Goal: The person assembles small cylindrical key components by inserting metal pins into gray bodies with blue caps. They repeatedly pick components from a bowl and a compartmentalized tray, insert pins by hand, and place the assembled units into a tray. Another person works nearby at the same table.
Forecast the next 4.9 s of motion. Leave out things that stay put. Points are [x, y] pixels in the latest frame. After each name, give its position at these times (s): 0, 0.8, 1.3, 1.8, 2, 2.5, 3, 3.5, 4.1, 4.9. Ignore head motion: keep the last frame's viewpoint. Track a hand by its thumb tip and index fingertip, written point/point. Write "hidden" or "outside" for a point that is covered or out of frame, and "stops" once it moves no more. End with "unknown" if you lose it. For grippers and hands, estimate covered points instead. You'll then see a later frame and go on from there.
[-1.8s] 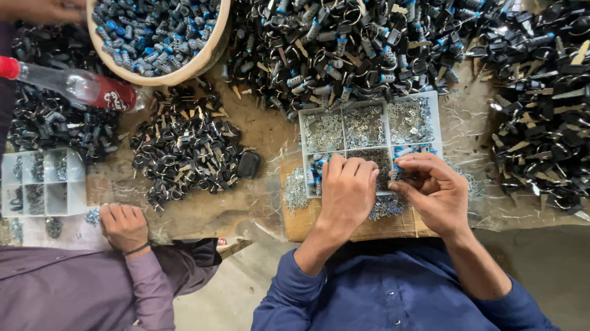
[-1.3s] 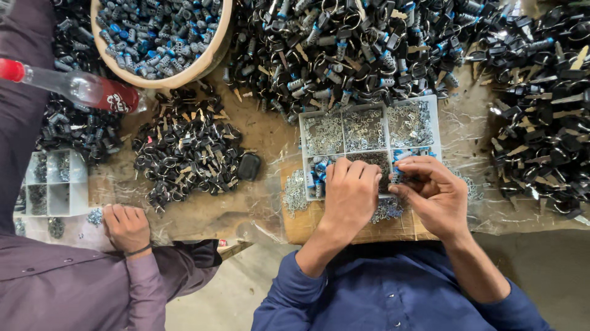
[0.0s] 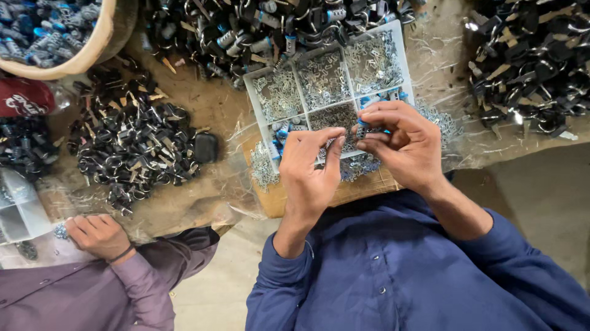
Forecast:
gray lock cylinder with blue cap: [360, 130] [357, 135] [360, 129] [359, 132] [357, 135] [353, 140] [361, 129] [356, 135] [357, 134] [361, 126]
right hand: [363, 142]/[365, 117] [358, 143]/[363, 129] [362, 140]/[366, 117] [359, 144]/[364, 126] [357, 146]/[360, 130] [357, 148]/[356, 135] [363, 140]/[366, 119] [358, 142]/[362, 130] [359, 141]/[365, 125] [362, 137]/[366, 117]

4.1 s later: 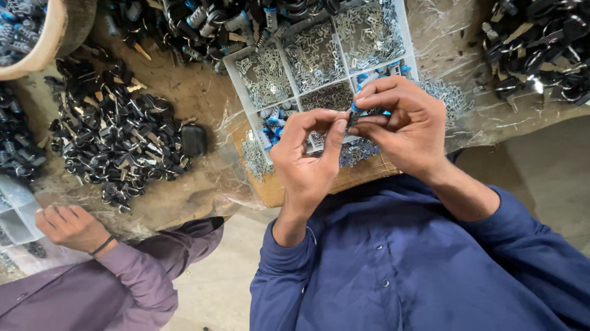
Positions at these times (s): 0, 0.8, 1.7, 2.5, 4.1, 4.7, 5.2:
gray lock cylinder with blue cap: [354, 114] [359, 105] [354, 106] [353, 108] [458, 177] [519, 168] [462, 176]
left hand: [339, 123]/[332, 115] [339, 115]/[332, 113] [339, 119]/[332, 111] [341, 122]/[338, 117] [483, 3]/outside [436, 169]/[447, 156] [369, 196]/[375, 183]
right hand: [357, 122]/[363, 103] [360, 117]/[363, 94] [359, 116]/[363, 95] [356, 118]/[359, 100] [455, 190]/[468, 168] [498, 177]/[529, 153] [449, 191]/[469, 170]

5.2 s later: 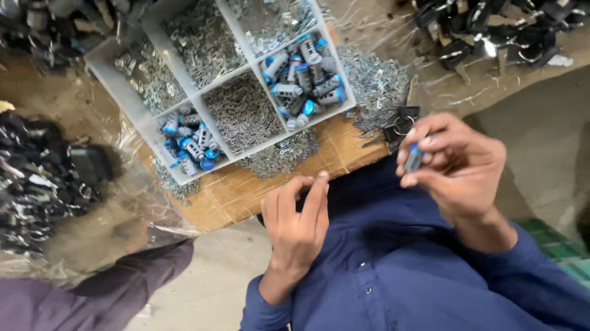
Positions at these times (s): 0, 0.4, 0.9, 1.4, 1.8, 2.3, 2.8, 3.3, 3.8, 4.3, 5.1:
gray lock cylinder with blue cap: [414, 158] [338, 211] [325, 208] [315, 208] [341, 201] [338, 198] [333, 227] [388, 199] [372, 198] [355, 199] [360, 195]
left hand: [320, 195]/[320, 181] [296, 204]/[286, 187] [285, 209]/[281, 197] [297, 221]/[301, 214] [310, 194]/[299, 178] [294, 205]/[291, 204] [332, 218]/[330, 205] [333, 171]/[329, 149] [331, 174]/[338, 158] [334, 207]/[333, 204] [316, 189]/[318, 185]
right hand: [404, 177]/[420, 150] [345, 222]/[338, 205] [328, 219]/[321, 200] [322, 221]/[311, 202] [342, 215]/[334, 191] [342, 210]/[336, 186] [344, 229]/[335, 212] [384, 211]/[385, 184] [373, 211]/[373, 186] [358, 212]/[355, 187] [362, 207]/[361, 183]

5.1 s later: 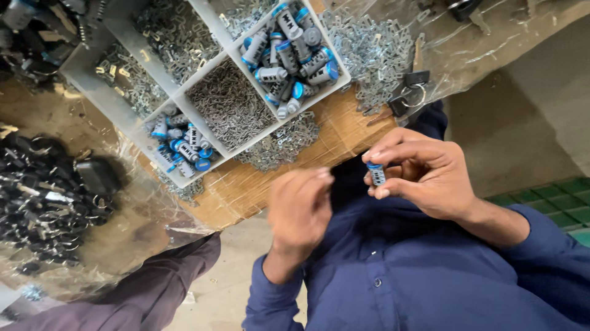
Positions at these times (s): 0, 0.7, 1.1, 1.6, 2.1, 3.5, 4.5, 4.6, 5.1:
gray lock cylinder with blue cap: [377, 174] [365, 175] [364, 187] [378, 182] [402, 170] [358, 193] [385, 160] [418, 107] [359, 156]
pair of black-headed keys on a ring: [410, 93] [410, 93] [410, 93] [410, 93] [410, 93] [410, 93] [410, 93] [410, 93] [282, 185]
left hand: [327, 172]/[326, 167] [354, 194]/[365, 183] [355, 192]/[353, 192] [363, 183]/[364, 165] [356, 154]/[337, 121] [330, 198]/[315, 184] [348, 199]/[338, 194] [343, 177]/[326, 157] [279, 221]/[261, 216]
right hand: [381, 187]/[377, 161] [373, 190]/[366, 166] [370, 204]/[364, 176] [388, 203]/[381, 174] [403, 191]/[403, 160] [365, 214]/[352, 188] [398, 171]/[380, 148] [423, 126]/[411, 110] [366, 155]/[355, 144]

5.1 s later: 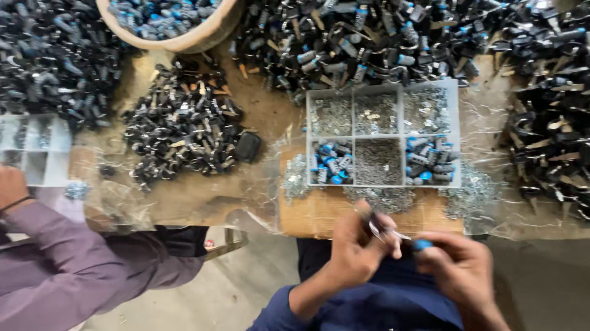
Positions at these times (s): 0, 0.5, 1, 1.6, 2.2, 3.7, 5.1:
gray lock cylinder with blue cap: [421, 247] [401, 262] [450, 260] hidden hidden hidden hidden
pair of black-headed keys on a ring: [380, 227] [371, 258] hidden hidden hidden hidden hidden
gray lock cylinder with blue cap: hidden hidden hidden hidden [434, 167] [421, 169] [419, 167]
left hand: [398, 238]/[388, 228] [400, 270]/[395, 260] [426, 281]/[452, 285] [393, 170]/[387, 162] [402, 161]/[395, 160] [423, 158]/[417, 158] [413, 163]/[403, 156]
right hand: [427, 250]/[422, 238] [404, 266]/[398, 257] [448, 267]/[448, 242] [438, 175]/[430, 162] [435, 166]/[431, 152] [420, 176]/[428, 162] [423, 176]/[425, 157]

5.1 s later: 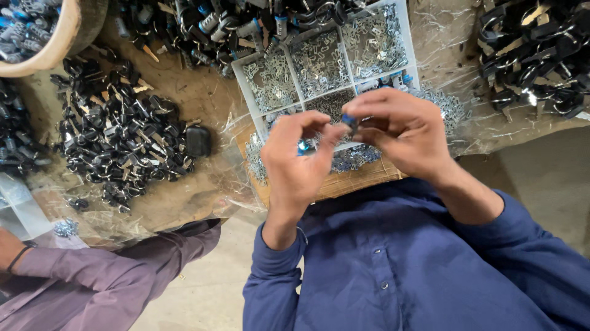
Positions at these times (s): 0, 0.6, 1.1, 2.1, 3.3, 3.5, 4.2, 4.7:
gray lock cylinder with blue cap: [350, 124] [356, 118] [360, 111] [359, 106] [357, 114] [356, 117] [353, 120] [360, 105]
left hand: [339, 127]/[325, 123] [343, 123]/[332, 113] [338, 124]/[332, 113] [334, 121]/[327, 114] [344, 121]/[341, 115] [347, 120]/[344, 116] [344, 129]/[341, 122] [339, 117]/[333, 113]
right hand: [359, 131]/[353, 112] [360, 126]/[363, 104] [362, 123]/[362, 96] [360, 120]/[366, 98] [359, 123]/[364, 104] [355, 126]/[362, 109] [355, 127]/[357, 113] [362, 118]/[365, 95]

